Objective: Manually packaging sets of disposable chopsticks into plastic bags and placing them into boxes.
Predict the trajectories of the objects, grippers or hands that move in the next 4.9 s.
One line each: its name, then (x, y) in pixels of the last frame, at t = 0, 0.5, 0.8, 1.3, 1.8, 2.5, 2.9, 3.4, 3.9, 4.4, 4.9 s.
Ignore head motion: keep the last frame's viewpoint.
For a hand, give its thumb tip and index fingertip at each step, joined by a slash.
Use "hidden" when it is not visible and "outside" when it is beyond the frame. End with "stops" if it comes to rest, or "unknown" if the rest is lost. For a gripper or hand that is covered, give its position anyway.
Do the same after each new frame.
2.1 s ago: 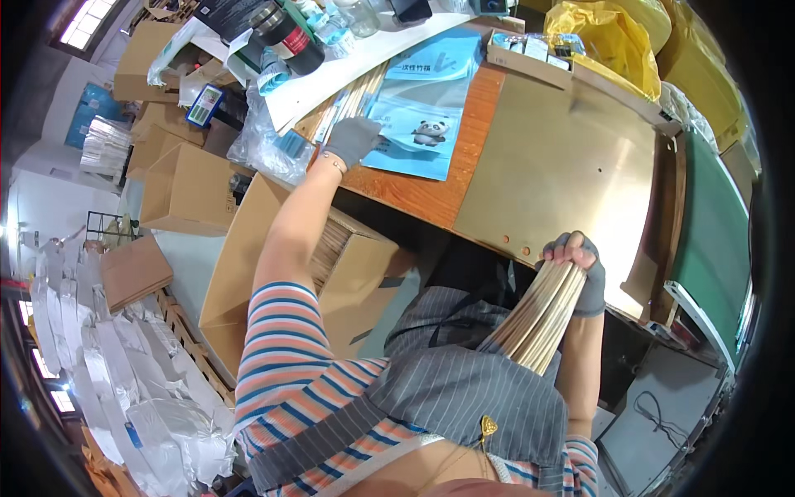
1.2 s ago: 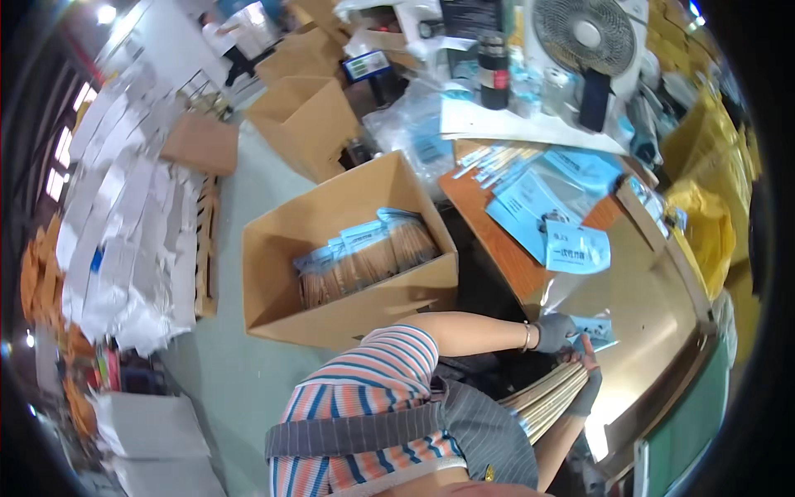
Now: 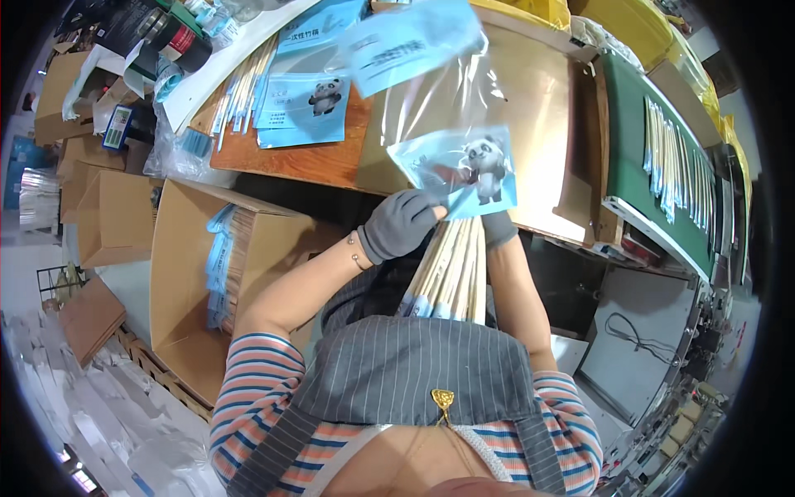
bundle of wrapped chopsticks: (452, 258) (444, 258) (483, 217) (497, 123) (484, 185) (444, 213) (190, 297) hidden hidden hidden hidden
blue panda plastic bag: (437, 109) (431, 203) (464, 183) (514, 129) (486, 188) (441, 215) (191, 300) hidden hidden hidden hidden
left hand: (431, 219)/(439, 208) (420, 288)/(424, 278) (460, 167)/(457, 159) (442, 100)/(432, 98) (419, 203)/(419, 193) (422, 201)/(467, 198) (176, 314)/(187, 286) (213, 318)/(213, 319) (428, 141)/(424, 120) (448, 112)/(437, 89) (449, 114)/(437, 91)
right hand: (463, 168)/(446, 163) (474, 284)/(480, 276) (524, 181)/(532, 175) (589, 115)/(581, 105) (557, 229)/(562, 201) (474, 296)/(468, 280) (476, 227)/(471, 181) (489, 192)/(480, 169) (476, 185)/(489, 168) (460, 178)/(477, 160) (464, 180)/(481, 163)

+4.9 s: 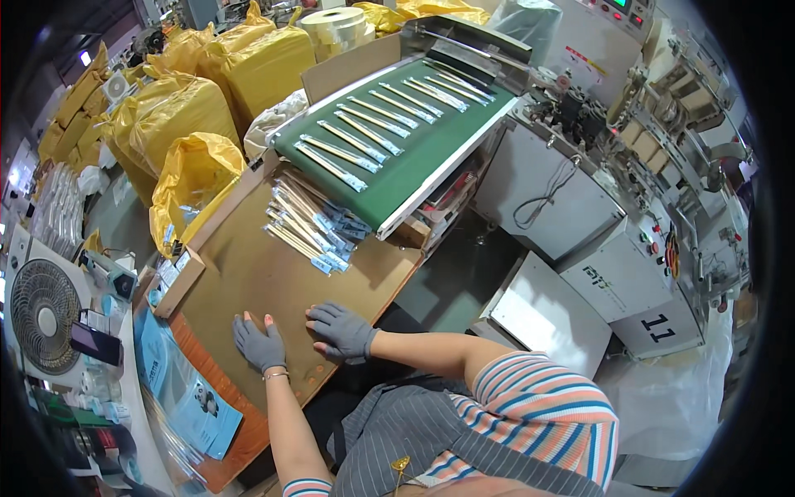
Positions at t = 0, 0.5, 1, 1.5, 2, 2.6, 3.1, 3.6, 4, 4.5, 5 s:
bundle of wrapped chopsticks: (311, 226) (304, 220) (269, 277) (272, 281) (272, 281) (272, 281) (272, 281) (272, 281) (293, 257) (276, 277) (239, 277)
left hand: (266, 318)/(244, 315) (268, 319)/(246, 316) (262, 305)/(244, 301) (264, 303)/(241, 301) (266, 302)/(244, 301) (271, 296)/(248, 293) (262, 311)/(240, 307) (263, 314)/(240, 309) (262, 271)/(246, 281) (246, 259)/(261, 263) (275, 311)/(223, 282)
right hand: (318, 346)/(311, 325) (286, 273)/(288, 224) (283, 256)/(286, 243) (353, 312)/(349, 296) (354, 312)/(349, 295) (357, 307)/(352, 290) (385, 173)/(391, 146) (349, 155)/(359, 137) (294, 202)/(315, 192) (260, 260)/(282, 246) (257, 310)/(234, 254)

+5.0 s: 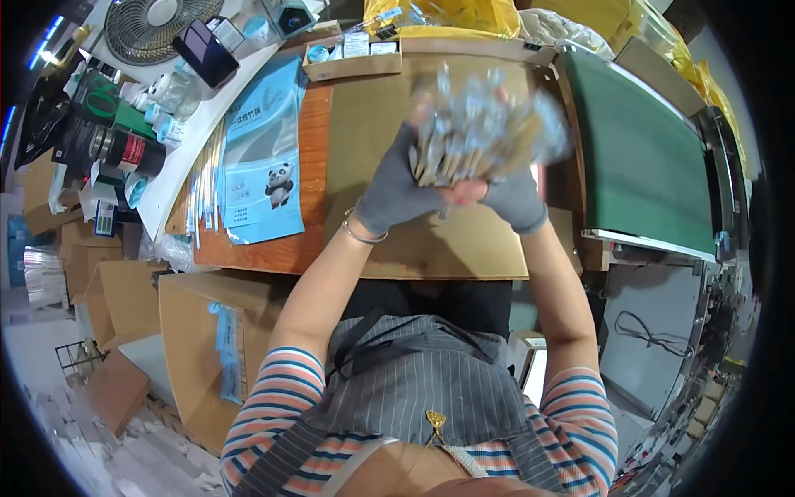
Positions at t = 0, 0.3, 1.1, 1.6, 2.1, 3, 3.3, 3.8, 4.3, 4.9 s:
bundle of wrapped chopsticks: (478, 134) (444, 202) (413, 207) (421, 340) (416, 334) (410, 328) (423, 322) (429, 312) (413, 244) (383, 342)
blue panda plastic bag: (265, 152) (265, 152) (265, 152) (265, 152) (267, 156) (337, 202) (339, 195) (394, 265) (442, 171) (427, 294)
left hand: (466, 195)/(437, 112) (453, 246)/(454, 187) (433, 241)/(430, 182) (344, 244)/(351, 238) (256, 215)/(255, 210) (395, 234)/(398, 234) (410, 257)/(397, 259) (425, 331)/(425, 320) (377, 170)/(364, 167) (380, 282)/(410, 274)
right hand: (459, 181)/(478, 102) (426, 231)/(447, 155) (395, 239)/(418, 146) (424, 268)/(418, 277) (430, 259)/(423, 266) (393, 261)/(374, 243) (416, 254)/(401, 244) (470, 311)/(479, 295) (560, 153)/(547, 150) (419, 395)/(418, 386)

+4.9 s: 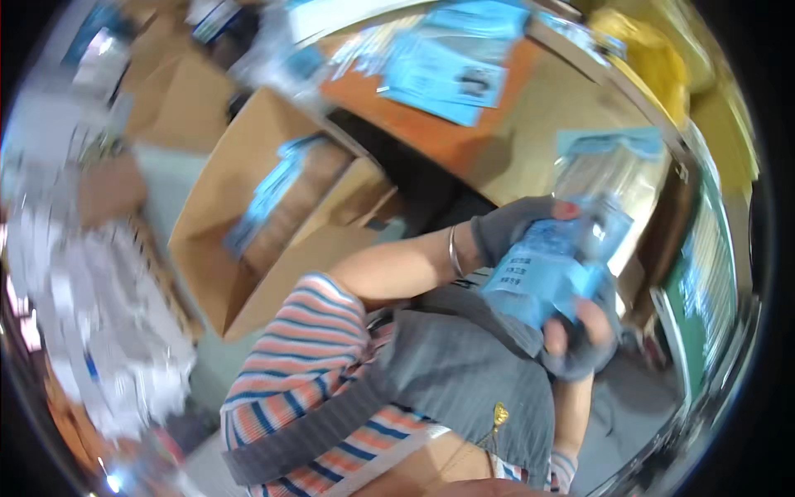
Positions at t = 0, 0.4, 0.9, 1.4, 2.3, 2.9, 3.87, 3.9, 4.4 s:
bundle of wrapped chopsticks: (581, 230) (257, 187) hidden hidden hidden hidden hidden hidden hidden
blue panda plastic bag: (578, 230) (247, 183) hidden hidden hidden hidden hidden hidden hidden
left hand: (558, 195)/(579, 205) (236, 193)/(263, 176) (341, 134)/(351, 129) (524, 142)/(528, 121) (577, 163)/(581, 145) (576, 162)/(579, 146) (578, 165)/(581, 150) (578, 164)/(581, 149) (565, 145)/(564, 127)
right hand: (559, 306)/(577, 290) (584, 243)/(597, 212) (532, 223)/(554, 207) (532, 208)/(560, 193) (381, 163)/(419, 151) (376, 188)/(396, 154) (572, 214)/(581, 215) (573, 214)/(583, 215) (638, 177)/(659, 191)

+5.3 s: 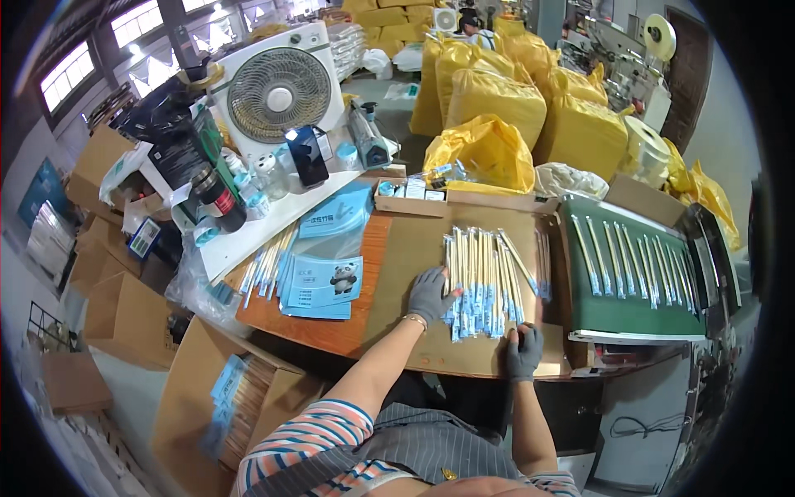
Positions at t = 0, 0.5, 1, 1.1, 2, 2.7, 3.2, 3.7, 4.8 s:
bundle of wrapped chopsticks: (481, 282) (481, 282) (481, 282) (481, 282) (481, 282) (481, 282) (481, 282) (472, 283) (467, 323)
left hand: (459, 292)/(445, 270) (458, 293)/(443, 270) (457, 293)/(443, 269) (457, 293)/(443, 269) (458, 293)/(443, 270) (453, 293)/(441, 271) (452, 294)/(439, 271) (466, 250)/(473, 264) (463, 341)/(469, 296)

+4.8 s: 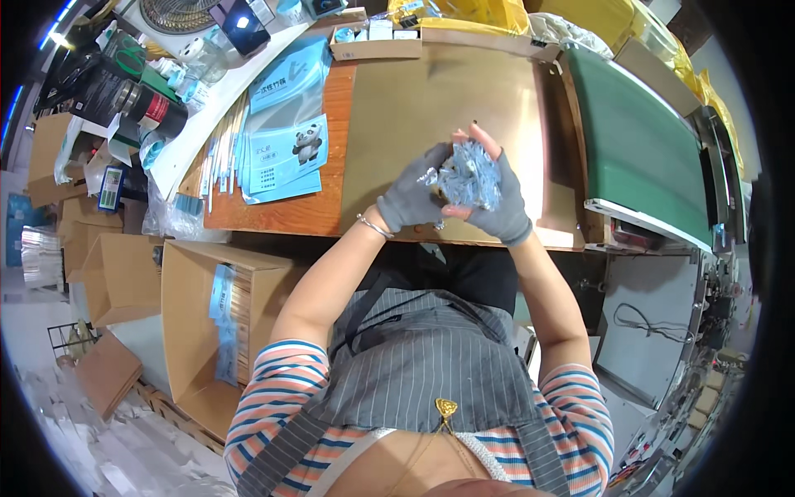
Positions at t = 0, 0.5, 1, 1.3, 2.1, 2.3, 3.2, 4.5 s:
bundle of wrapped chopsticks: (468, 180) (445, 286) (438, 286) (438, 288) (440, 292) (449, 290) (449, 286) (481, 136)
blue panda plastic bag: (286, 114) (286, 114) (290, 119) (292, 117) (281, 121) (289, 112) (375, 160) (483, 109)
left hand: (464, 202)/(465, 145) (450, 257)/(459, 250) (283, 180)/(279, 168) (281, 180)/(281, 168) (264, 182)/(263, 180) (266, 163)/(263, 165) (431, 204)/(418, 206) (407, 77)/(404, 67)
right hand: (444, 212)/(473, 129) (446, 215)/(438, 218) (446, 211)/(445, 220) (447, 213)/(446, 221) (423, 225)/(416, 223) (436, 219)/(428, 222) (459, 220)/(442, 205) (563, 94)/(554, 89)

